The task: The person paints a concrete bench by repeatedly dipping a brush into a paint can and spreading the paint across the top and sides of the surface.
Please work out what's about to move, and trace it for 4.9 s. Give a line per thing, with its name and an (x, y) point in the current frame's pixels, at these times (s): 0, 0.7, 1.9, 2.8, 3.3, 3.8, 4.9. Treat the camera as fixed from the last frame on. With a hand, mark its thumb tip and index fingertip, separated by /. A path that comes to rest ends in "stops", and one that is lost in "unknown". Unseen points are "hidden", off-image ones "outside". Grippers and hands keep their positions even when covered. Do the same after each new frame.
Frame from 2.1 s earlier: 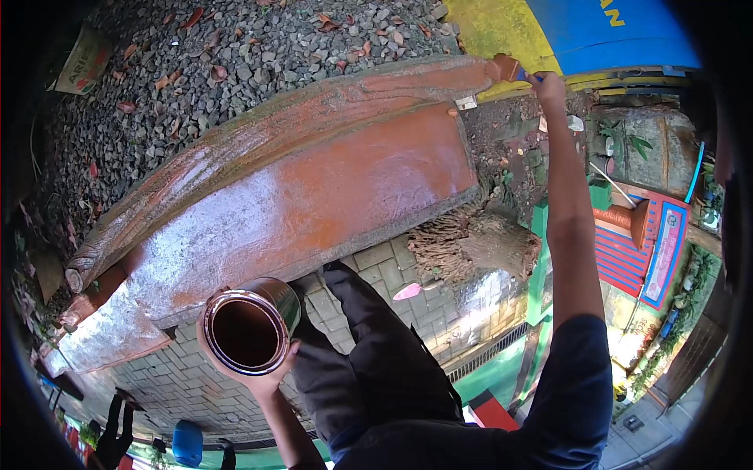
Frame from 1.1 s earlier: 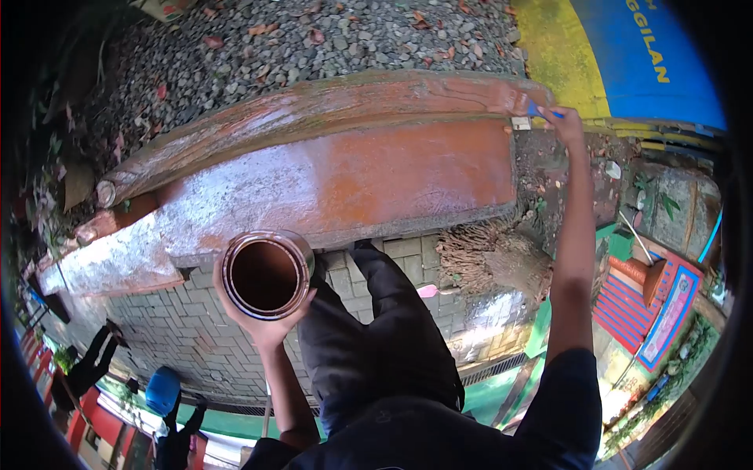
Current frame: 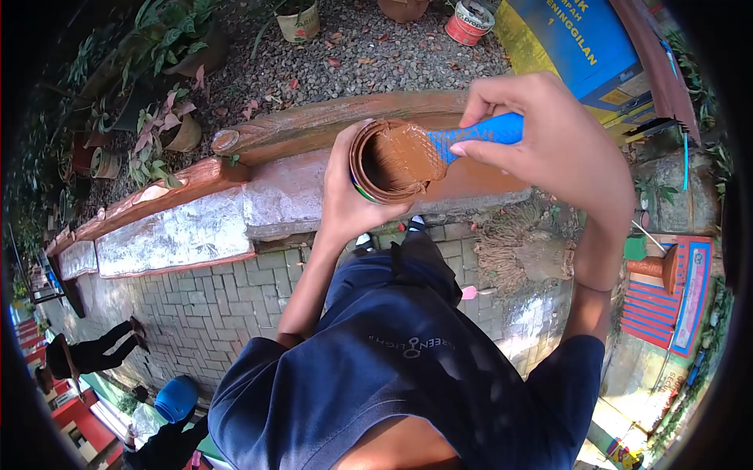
green can of brown paint: (386, 164) (340, 194) (353, 150) (331, 202) (225, 210) (150, 226) (176, 199)
paintbrush with blue handle: (440, 145) (363, 169) (424, 120) (473, 120) (432, 137) (284, 140) (277, 123)
left hand: (414, 197)/(368, 124) (379, 221)/(314, 153) (386, 168)/(331, 121) (368, 219)/(288, 182) (265, 232)/(186, 191) (167, 247)/(125, 223) (193, 211)/(162, 191)
right hand: (471, 147)/(483, 123) (389, 157)/(398, 125) (473, 126)/(475, 122) (515, 144)/(488, 138) (448, 169)/(436, 165) (292, 148)/(299, 154) (283, 124)/(291, 128)

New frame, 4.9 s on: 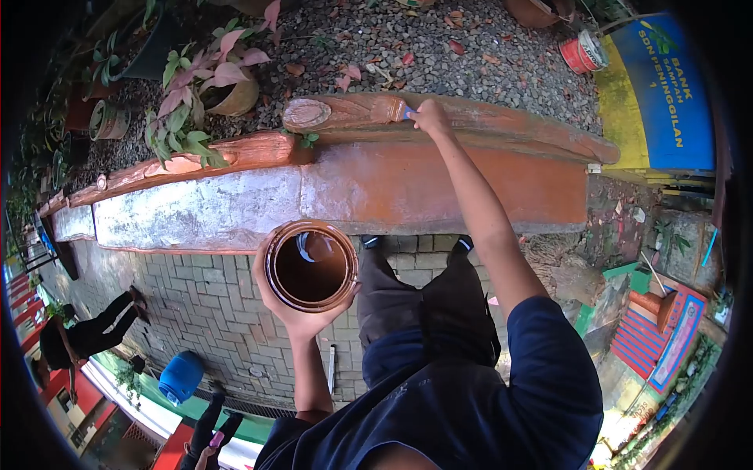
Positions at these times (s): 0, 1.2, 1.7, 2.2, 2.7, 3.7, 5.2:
green can of brown paint: (311, 266) (593, 218) (517, 254) (388, 285) (387, 282) (505, 248) (514, 267)
paintbrush with blue handle: (398, 112) (563, 143) (425, 123) (312, 147) (322, 142) (525, 155) (506, 156)
left hand: (356, 293)/(270, 243) (602, 237)/(579, 196) (537, 270)/(482, 241) (429, 293)/(345, 280) (421, 287)/(353, 278) (517, 260)/(485, 234) (534, 268)/(489, 267)
right hand: (407, 117)/(417, 125) (561, 149)/(558, 151) (430, 141)/(429, 139) (319, 157)/(325, 150) (334, 159)/(340, 156) (527, 169)/(530, 172) (500, 165)/(503, 167)

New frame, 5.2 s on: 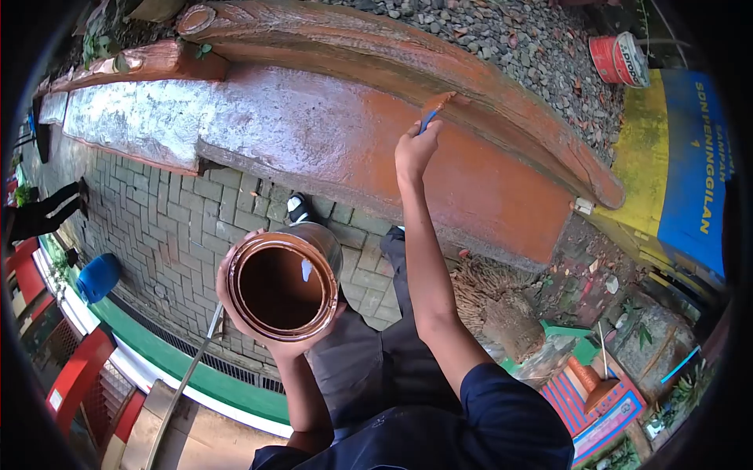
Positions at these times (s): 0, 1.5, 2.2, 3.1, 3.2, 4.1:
green can of brown paint: (285, 282) (74, 348) hidden hidden hidden hidden
left hand: (339, 306)/(225, 258) (106, 373)/(43, 312) unknown

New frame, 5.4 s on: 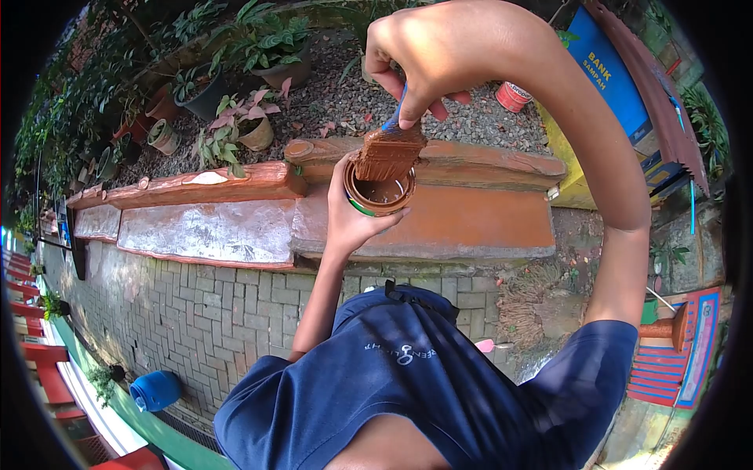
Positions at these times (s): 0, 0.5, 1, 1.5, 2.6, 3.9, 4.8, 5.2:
green can of brown paint: (380, 187) (380, 187) (378, 187) (377, 186) (286, 188) (415, 168) (337, 178) (297, 195)
paintbrush with blue handle: (393, 141) (390, 141) (392, 135) (394, 139) (335, 134) (542, 157) (325, 130) (334, 138)
right hand: (427, 115)/(432, 94) (425, 117)/(426, 97) (426, 111)/(428, 93) (417, 123)/(428, 99) (350, 131)/(358, 131) (542, 154)/(545, 155) (328, 127)/(330, 129) (336, 134)/(343, 135)

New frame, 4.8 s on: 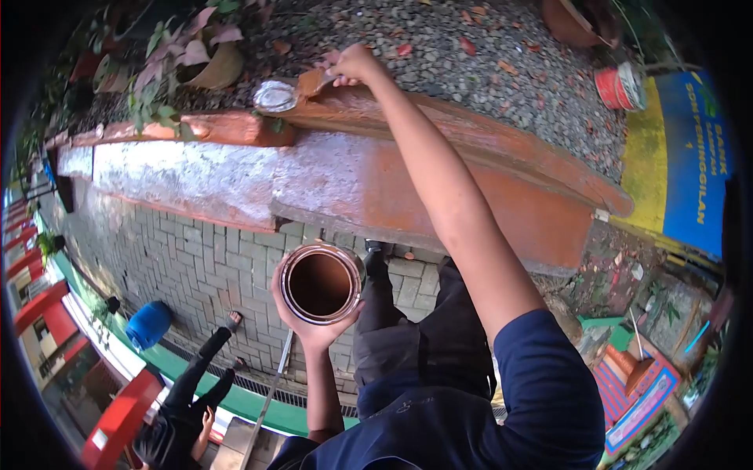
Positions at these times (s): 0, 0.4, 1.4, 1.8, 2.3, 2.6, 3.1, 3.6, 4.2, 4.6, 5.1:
green can of brown paint: (321, 282) (253, 286) (548, 257) (561, 265) (543, 264) (541, 265) (537, 271) (518, 278) (362, 293) (248, 299) (240, 284)
paintbrush with blue handle: (321, 78) (338, 87) (631, 210) (631, 215) (636, 225) (623, 209) (635, 229) (584, 208) (461, 160) (323, 133) (262, 139)
left hand: (362, 304)/(282, 259) (289, 299)/(221, 272) (559, 276)/(531, 239) (567, 283)/(548, 245) (550, 280)/(531, 243) (549, 280)/(527, 246) (545, 289)/(521, 252) (529, 295)/(499, 262) (387, 313)/(317, 277) (275, 314)/(225, 293) (259, 297)/(208, 284)
right hand: (326, 74)/(331, 76) (343, 81)/(354, 83) (633, 210)/(639, 216) (626, 221)/(627, 217) (633, 235)/(636, 231) (613, 225)/(618, 220) (631, 237)/(633, 238) (572, 213)/(572, 214) (432, 171)/(435, 172) (299, 156)/(300, 153) (271, 162)/(276, 160)

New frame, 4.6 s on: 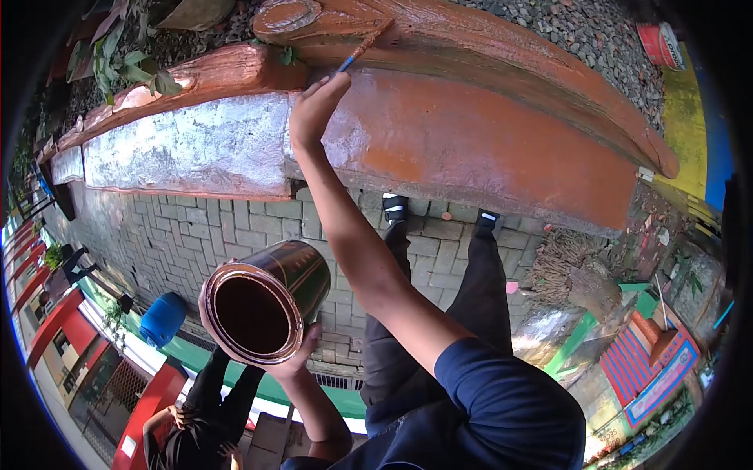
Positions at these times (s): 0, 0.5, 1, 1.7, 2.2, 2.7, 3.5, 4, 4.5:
green can of brown paint: (266, 305) (250, 280) (348, 259) (458, 253) (256, 274) (419, 465) hidden (675, 413) (682, 405)
paintbrush with blue handle: (360, 49) (268, 66) (507, 81) (539, 90) (345, 48) (632, 226) hidden hidden hidden
left hand: (312, 326)/(227, 300) (283, 299)/(202, 287) (388, 283)/(274, 262) (489, 290)/(397, 257) (304, 300)/(172, 275) (471, 459)/(344, 459) unknown
right hand: (325, 82)/(327, 79) (282, 96)/(290, 93) (522, 110)/(527, 112) (511, 107)/(517, 107) (348, 94)/(356, 92) (631, 240)/(635, 243) unknown

